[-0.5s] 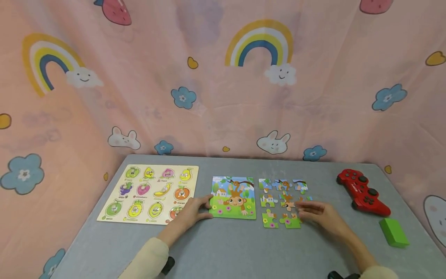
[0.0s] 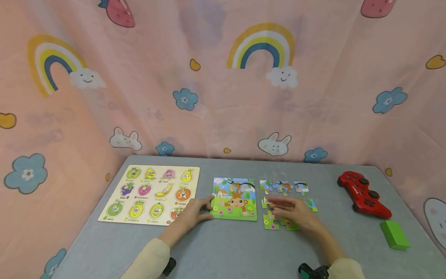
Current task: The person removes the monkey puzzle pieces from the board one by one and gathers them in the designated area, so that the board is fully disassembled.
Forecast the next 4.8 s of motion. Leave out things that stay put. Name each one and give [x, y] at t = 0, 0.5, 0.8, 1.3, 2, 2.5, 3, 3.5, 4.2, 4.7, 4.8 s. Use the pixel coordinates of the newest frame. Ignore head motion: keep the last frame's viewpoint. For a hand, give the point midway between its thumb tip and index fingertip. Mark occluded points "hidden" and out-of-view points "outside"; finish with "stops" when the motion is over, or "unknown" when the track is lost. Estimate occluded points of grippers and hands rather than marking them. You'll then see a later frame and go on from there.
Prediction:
green corner jigsaw piece with yellow flower: [249, 211] [249, 211] [249, 211] [249, 211] [248, 209] [248, 206] [257, 207] [280, 212] [313, 222] stops
right hand: [276, 203] [259, 203] [257, 205] [254, 209] [254, 208] [256, 204] [267, 204] [288, 209] [321, 219] stops

